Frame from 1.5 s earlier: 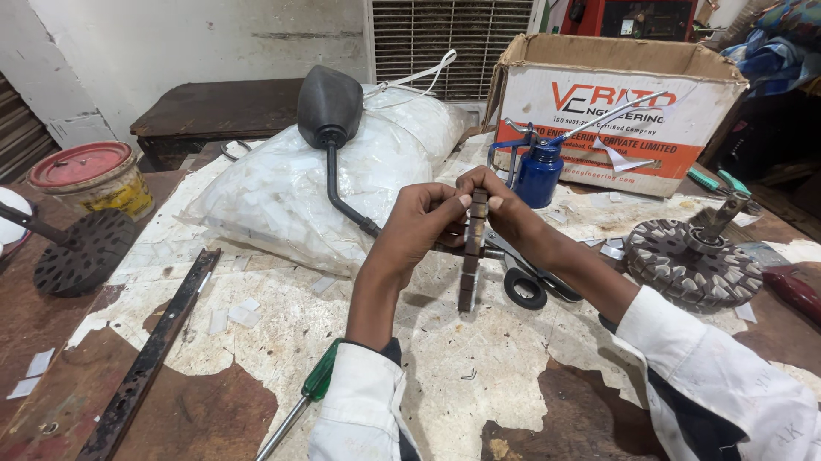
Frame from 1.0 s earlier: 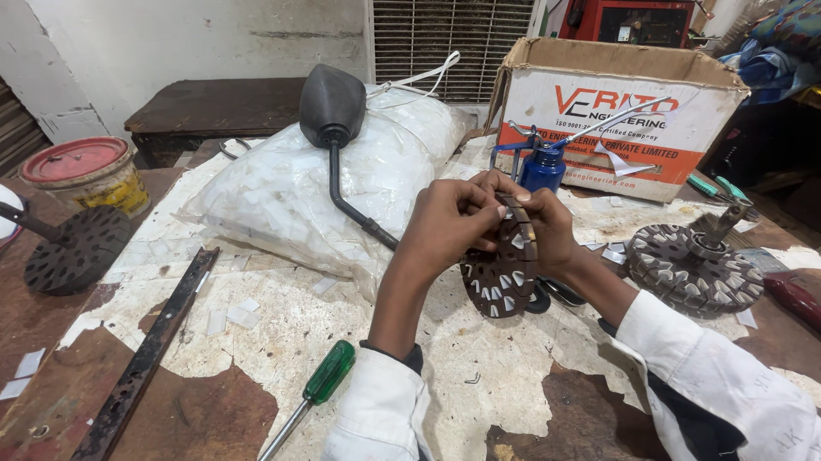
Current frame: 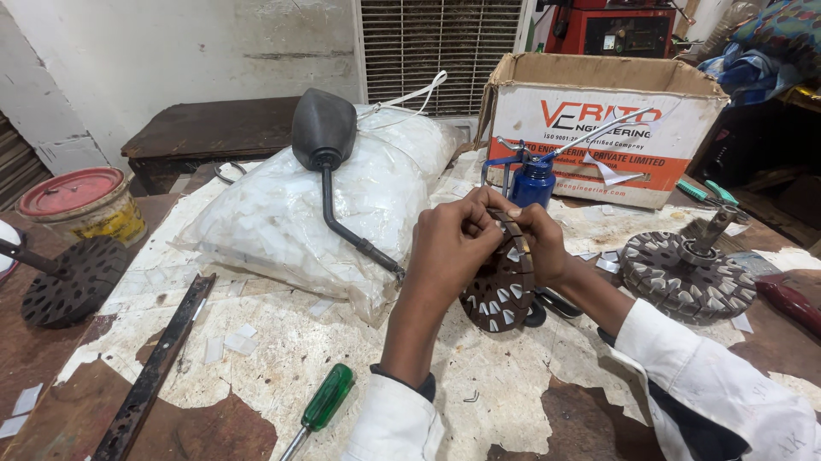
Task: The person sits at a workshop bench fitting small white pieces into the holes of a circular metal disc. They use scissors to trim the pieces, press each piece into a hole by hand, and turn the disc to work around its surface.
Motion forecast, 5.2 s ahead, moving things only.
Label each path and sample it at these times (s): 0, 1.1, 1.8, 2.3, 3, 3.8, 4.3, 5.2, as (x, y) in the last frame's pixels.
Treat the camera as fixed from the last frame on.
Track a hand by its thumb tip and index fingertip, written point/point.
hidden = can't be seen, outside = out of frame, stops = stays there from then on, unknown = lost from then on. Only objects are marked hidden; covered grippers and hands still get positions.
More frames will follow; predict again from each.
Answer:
dark slotted metal disc with shaft: (496, 274) (469, 271) (474, 273) (490, 284) (501, 279) (495, 284) (494, 278) (454, 266)
left hand: (494, 228)/(488, 235) (455, 230)/(457, 227) (459, 239)/(473, 208) (483, 248)/(501, 221) (508, 232)/(514, 206) (487, 233)/(505, 206) (495, 228)/(500, 204) (433, 208)/(451, 210)
right hand: (515, 211)/(481, 221) (476, 214)/(439, 214) (498, 204)/(444, 193) (495, 205)/(463, 193) (508, 201)/(476, 196) (503, 200)/(477, 198) (504, 190)/(475, 197) (468, 213)/(454, 205)

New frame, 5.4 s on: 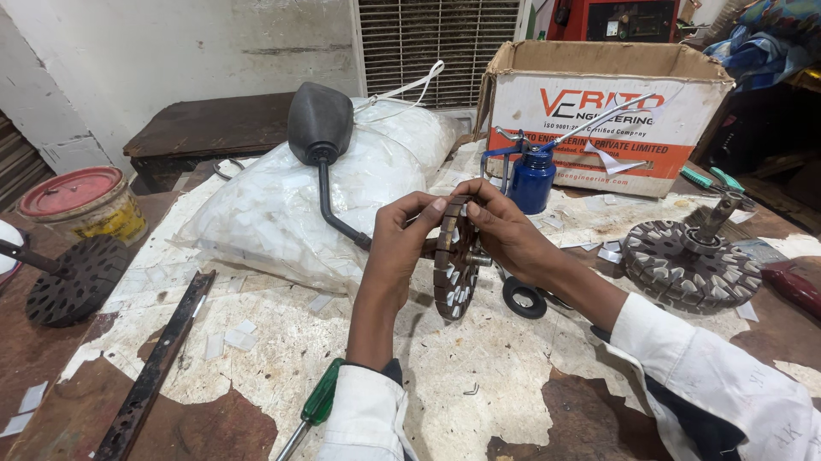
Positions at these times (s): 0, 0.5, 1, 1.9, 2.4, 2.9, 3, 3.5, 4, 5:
dark slotted metal disc with shaft: (455, 259) (453, 265) (455, 265) (465, 269) (463, 258) (459, 253) (456, 252) (450, 252) (454, 245) (455, 241)
left hand: (443, 200)/(454, 208) (438, 208)/(443, 212) (443, 213)/(447, 215) (454, 223)/(456, 221) (448, 210)/(458, 209) (469, 219)/(464, 200) (473, 223)/(456, 202) (445, 226)/(441, 196) (426, 190)/(437, 190) (412, 188)/(427, 194)
right hand: (472, 205)/(457, 199) (467, 209)/(457, 201) (466, 214)/(449, 203) (478, 208)/(454, 211) (480, 194)/(460, 201) (480, 188)/(468, 199) (474, 188)/(467, 200) (463, 193)/(453, 199) (479, 187)/(459, 192) (515, 237)/(509, 218)

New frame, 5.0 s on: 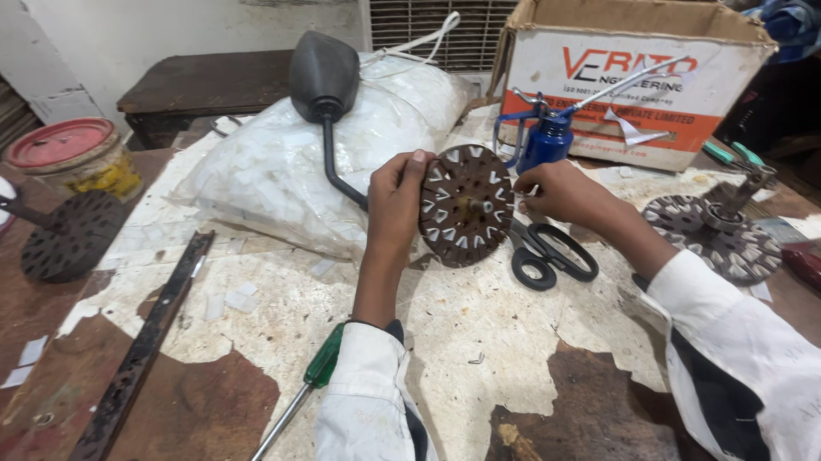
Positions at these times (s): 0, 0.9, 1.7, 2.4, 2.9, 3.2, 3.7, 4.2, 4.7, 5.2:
small white insulation piece: (240, 301) (248, 294) (480, 127) (462, 140) (467, 142) (464, 148) (496, 161) (475, 161) (483, 166) (481, 166)
left hand: (419, 151)/(435, 159) (123, 214)/(130, 211) (480, 132)/(484, 123) (458, 143)/(453, 137) (460, 147)/(461, 140) (447, 128)/(455, 129) (443, 146)/(449, 156) (428, 157)/(458, 155) (438, 159)/(467, 160) (435, 160)/(463, 162)
right hand: (523, 208)/(517, 188) (274, 310)/(265, 304) (492, 127)/(481, 117) (473, 170)/(453, 120) (477, 157)/(474, 138) (476, 150)/(473, 141) (496, 158)/(496, 162) (478, 156)/(478, 160) (485, 160)/(489, 166) (482, 163)/(487, 166)

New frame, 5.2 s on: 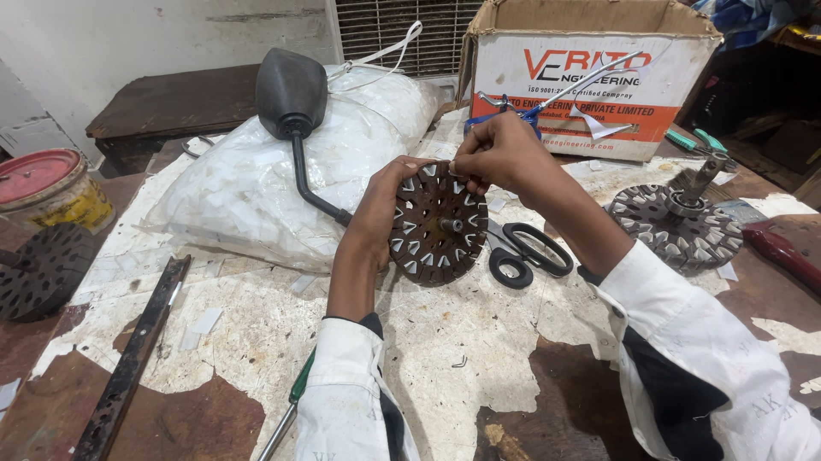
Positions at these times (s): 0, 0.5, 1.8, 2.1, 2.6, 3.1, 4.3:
dark slotted metal disc with shaft: (437, 223) (439, 223) (455, 210) stops
small white insulation piece: (453, 169) (456, 167) (445, 176) (445, 174) (440, 179) hidden hidden
left hand: (408, 167)/(436, 166) (411, 163)/(437, 164) (422, 154)/(437, 171) (419, 158)/(436, 178) (414, 157)/(428, 183) (444, 162)/(429, 171) (399, 152)/(427, 178)
right hand: (455, 166)/(460, 169) (457, 164)/(462, 168) (450, 174)/(452, 168) (452, 172)/(451, 163) (441, 176)/(446, 173) (453, 200)/(454, 136) (448, 213)/(433, 157)

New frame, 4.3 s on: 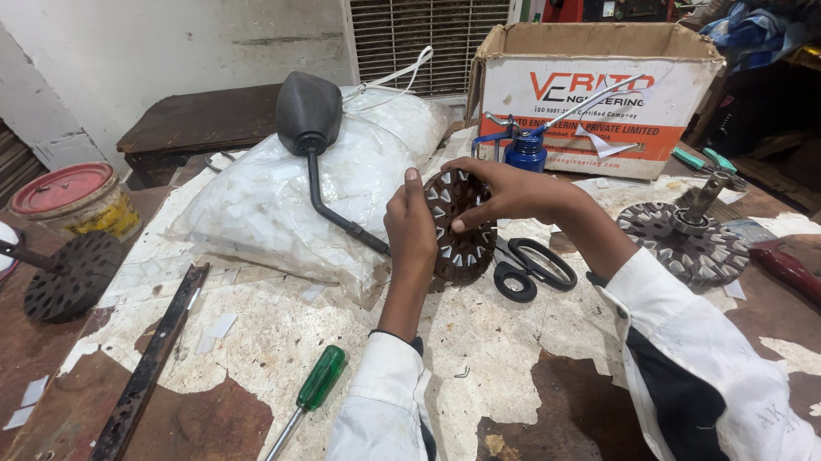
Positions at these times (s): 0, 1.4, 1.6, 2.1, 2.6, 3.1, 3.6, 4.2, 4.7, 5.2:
small white insulation piece: hidden hidden hidden hidden (544, 200) (522, 185) (473, 150) (438, 158) stops
left hand: (411, 170)/(437, 195) (406, 168)/(439, 197) (407, 166)/(442, 193) (411, 168)/(444, 198) (414, 169)/(446, 194) (419, 171)/(435, 176) (425, 163)/(432, 164) (439, 165)/(444, 165) (425, 158)/(442, 165) (433, 167)/(437, 162)
right hand: (457, 229)/(444, 174) (461, 198)/(444, 176) (489, 190)/(467, 168) (579, 194)/(565, 173) (539, 203)/(533, 191) (517, 185)/(521, 181) (475, 163)/(468, 145) (454, 162)/(443, 155) (443, 182)/(443, 148) (447, 184)/(450, 156)

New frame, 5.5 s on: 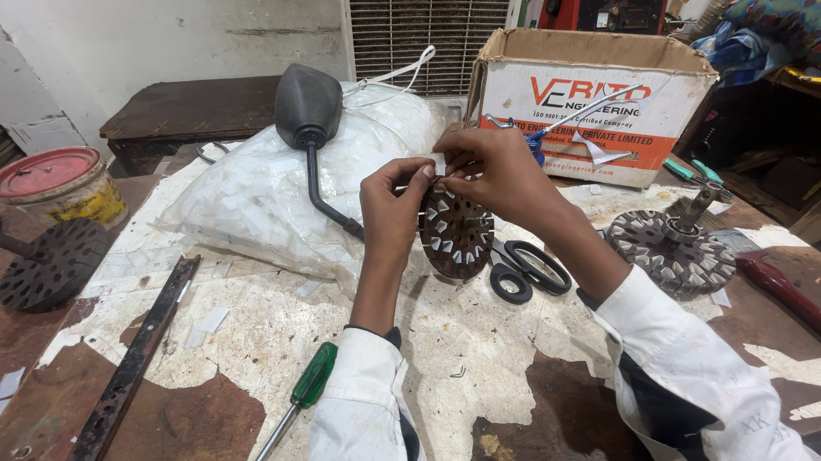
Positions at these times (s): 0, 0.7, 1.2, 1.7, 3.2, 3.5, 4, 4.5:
dark slotted metal disc with shaft: (455, 227) (458, 226) (444, 238) (444, 238) (438, 238) (434, 241) stops
small white insulation piece: (437, 164) (480, 152) (459, 187) (463, 186) (443, 186) (443, 189) (442, 193) (440, 194)
left hand: (430, 167)/(434, 162) (436, 177)/(447, 170) (426, 176)/(440, 174) (425, 177)/(444, 179) (412, 181)/(435, 183) (414, 181)/(428, 183) (440, 193)/(419, 181) (437, 189)/(425, 184)
right hand: (444, 181)/(437, 149) (482, 155)/(488, 155) (464, 187)/(466, 188) (470, 182)/(473, 189) (447, 189)/(463, 182) (443, 191)/(435, 189) (441, 195)/(431, 194) (441, 199)/(430, 192)

